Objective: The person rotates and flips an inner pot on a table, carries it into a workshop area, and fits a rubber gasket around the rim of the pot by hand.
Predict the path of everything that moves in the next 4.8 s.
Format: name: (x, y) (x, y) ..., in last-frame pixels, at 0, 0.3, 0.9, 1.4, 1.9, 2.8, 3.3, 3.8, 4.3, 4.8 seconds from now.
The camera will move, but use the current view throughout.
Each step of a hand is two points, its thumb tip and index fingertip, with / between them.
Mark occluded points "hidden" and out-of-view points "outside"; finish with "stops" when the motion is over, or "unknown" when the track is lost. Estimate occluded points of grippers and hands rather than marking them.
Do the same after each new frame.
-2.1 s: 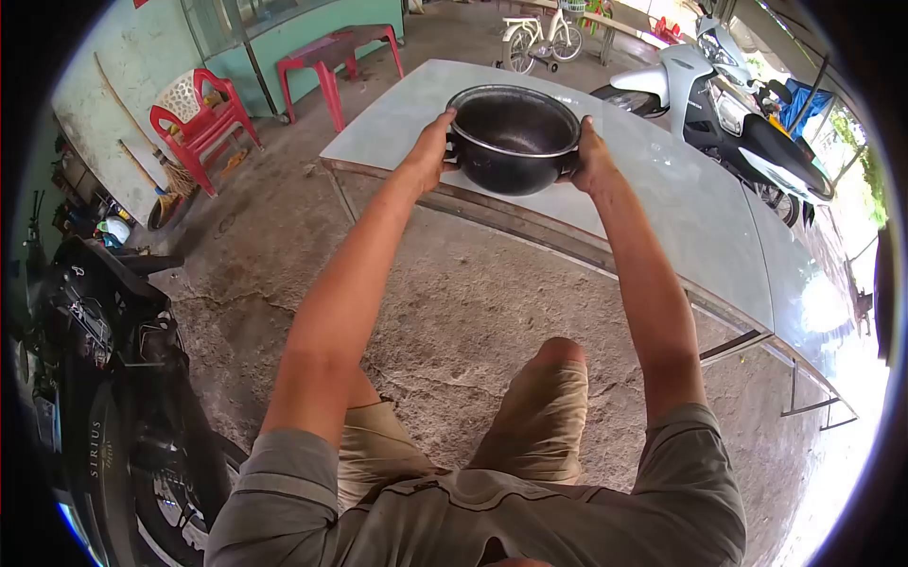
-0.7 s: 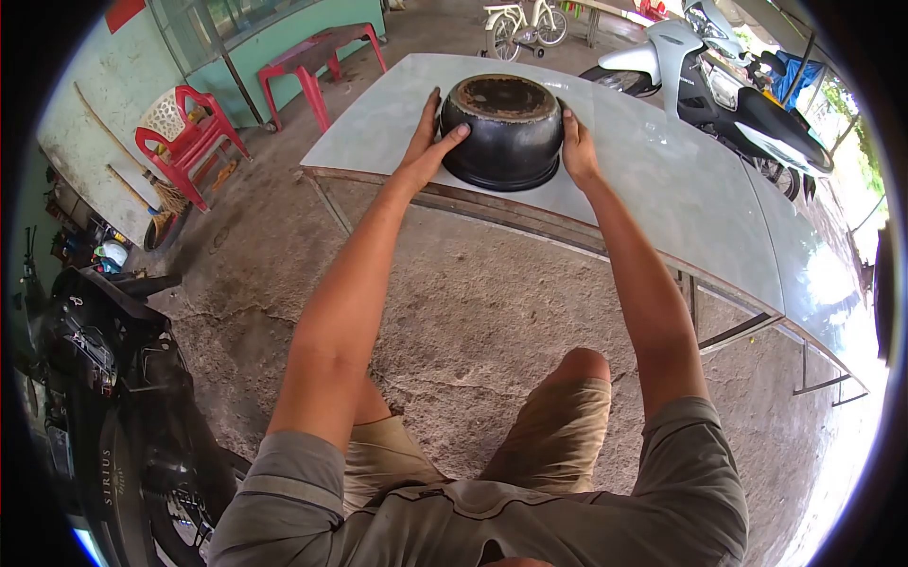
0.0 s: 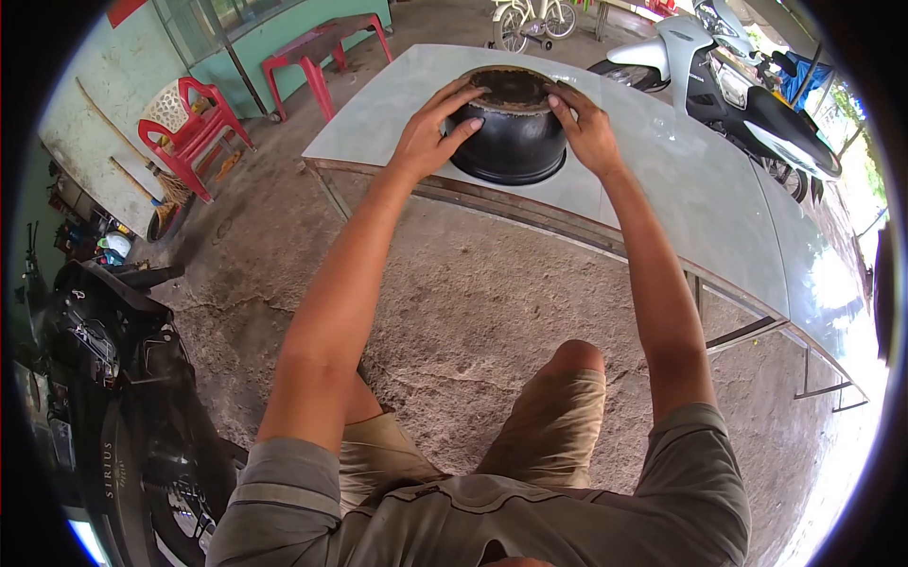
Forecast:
black metal inner pot: (508, 125) (512, 123) (513, 123) (510, 124) (499, 119) (510, 119) (509, 118) (463, 168) (410, 268) (462, 316)
left hand: (482, 124)/(483, 91) (484, 123)/(487, 91) (489, 126)/(494, 97) (479, 121)/(487, 94) (461, 92)/(463, 74) (477, 90)/(473, 73) (478, 90)/(473, 73) (392, 134)/(398, 127) (352, 277)/(355, 254) (441, 320)/(427, 311)
right hand: (551, 99)/(550, 87) (536, 74)/(540, 76) (525, 70)/(538, 79) (517, 66)/(539, 83) (528, 82)/(535, 83) (545, 82)/(549, 84) (540, 84)/(551, 76) (503, 138)/(530, 119) (438, 288)/(461, 226) (477, 304)/(491, 282)

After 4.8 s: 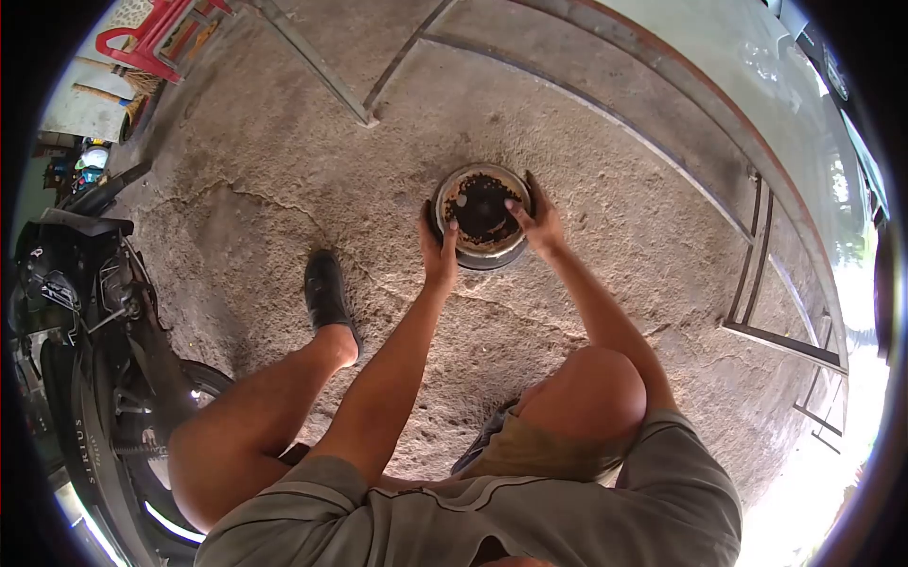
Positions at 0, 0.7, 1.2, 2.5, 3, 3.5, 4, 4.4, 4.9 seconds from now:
black metal inner pot: (481, 214) (485, 212) (493, 214) (500, 196) (495, 214) (498, 220) (503, 222) (515, 196) (515, 193)
left hand: (449, 218)/(430, 199) (451, 181)/(444, 172) (468, 173)/(460, 168) (462, 161)/(454, 155) (461, 177)/(452, 174) (462, 189)/(455, 183) (467, 192)/(462, 187) (464, 174)/(461, 168) (463, 165)/(459, 160)
right hand: (506, 201)/(530, 171) (509, 199)/(531, 177) (526, 192)/(536, 178) (541, 170)/(545, 158) (532, 184)/(539, 175) (533, 194)/(541, 188) (540, 209)/(547, 202) (559, 165)/(556, 161) (567, 163)/(561, 164)

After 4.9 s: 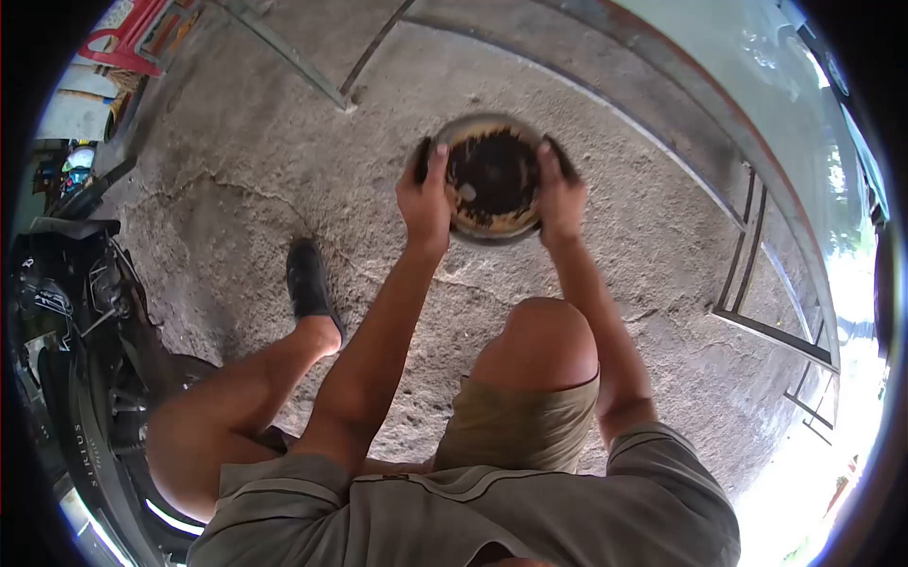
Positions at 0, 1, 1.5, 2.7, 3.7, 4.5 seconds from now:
black metal inner pot: (491, 179) (482, 204) (424, 147) hidden outside hidden
left hand: (436, 152)/(434, 146) (443, 176)/(434, 176) (319, 178)/(356, 145) unknown
right hand: (545, 147)/(540, 148) (523, 174)/(529, 174) (530, 136)/(513, 103) unknown

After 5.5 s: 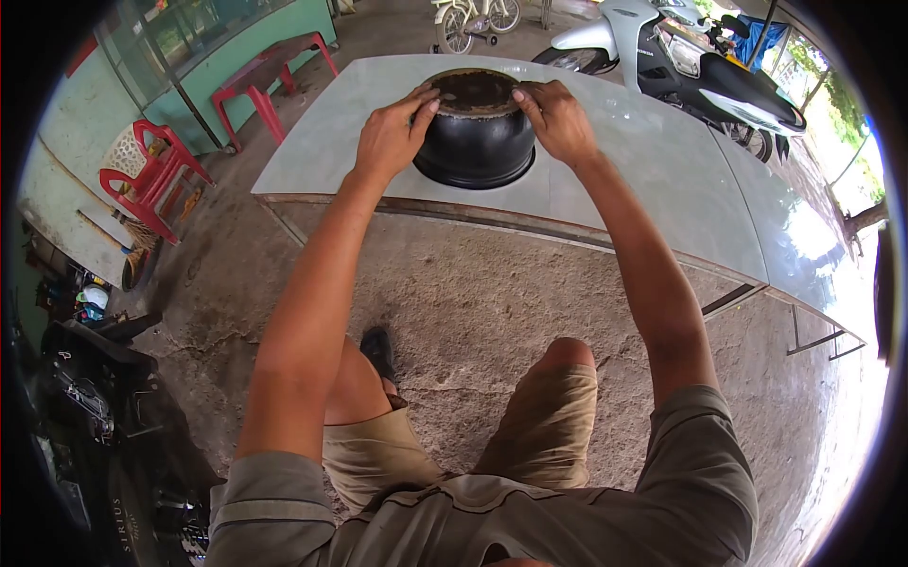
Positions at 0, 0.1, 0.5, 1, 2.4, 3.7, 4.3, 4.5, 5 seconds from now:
black metal inner pot: (474, 128) (473, 127) (475, 129) (464, 129) (462, 130) stops
left hand: (436, 103)/(435, 94) (435, 101)/(434, 92) (443, 104)/(446, 94) (422, 98)/(419, 89) (415, 98)/(420, 90) (414, 101)/(414, 89) (416, 98)/(410, 89) (412, 97)/(410, 87) (419, 93)/(416, 83)
right hand: (517, 94)/(519, 88) (515, 96)/(518, 91) (514, 86)/(516, 86) (506, 97)/(510, 94) (497, 93)/(499, 89) (506, 86)/(507, 74) (497, 93)/(497, 84) stops

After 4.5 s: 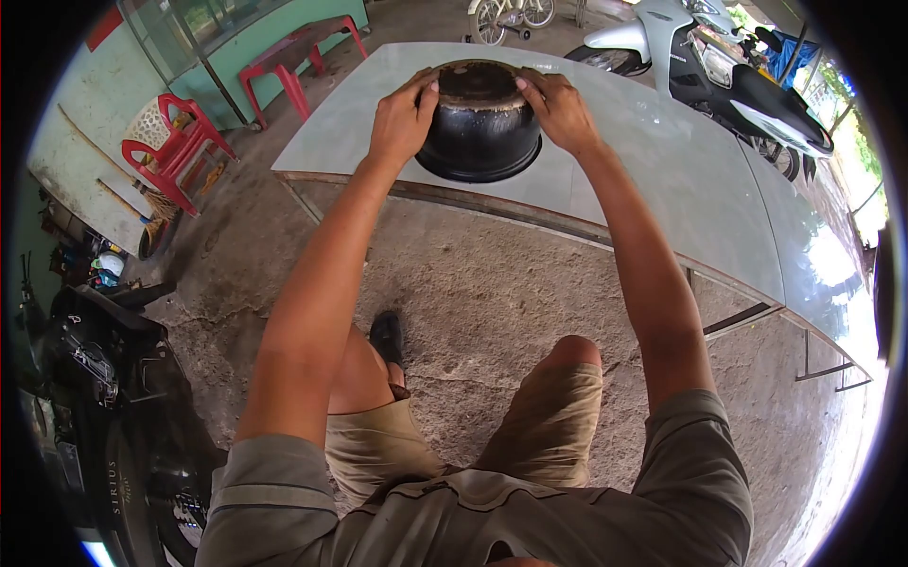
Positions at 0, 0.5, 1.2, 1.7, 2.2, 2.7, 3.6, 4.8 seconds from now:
black metal inner pot: (478, 120) (479, 117) (484, 118) (479, 117) (483, 90) (451, 128) (439, 215) (453, 202)
left hand: (437, 82)/(435, 73) (443, 79)/(441, 69) (454, 82)/(447, 73) (444, 78)/(445, 69) (410, 69)/(411, 71) (331, 55)/(368, 52) (370, 59)/(419, 101) (344, 45)/(426, 72)
right hand: (518, 83)/(519, 73) (517, 83)/(524, 73) (510, 77)/(517, 72) (514, 85)/(515, 74) (541, 51)/(547, 57) (529, 130)/(494, 145) (485, 241)/(453, 264) (495, 231)/(474, 211)

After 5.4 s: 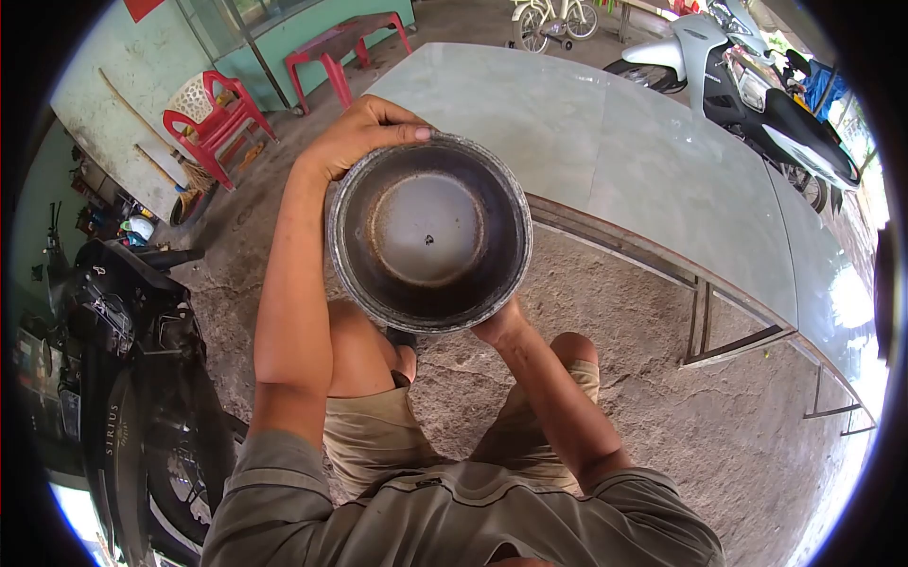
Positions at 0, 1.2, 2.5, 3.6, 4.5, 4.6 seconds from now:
black metal inner pot: (428, 232) (403, 225) (440, 221) (465, 276) (475, 272) (479, 289)
left hand: (429, 137)/(431, 135) (401, 142)/(421, 141) (389, 109)/(427, 113) (408, 193)/(443, 192) (452, 233)/(449, 223) (455, 256)/(450, 246)
right hand: (478, 257)/(454, 252) (494, 248)/(417, 255) (481, 264)/(430, 271) (528, 284)/(497, 284) (504, 252)/(512, 251) (508, 267)/(519, 258)

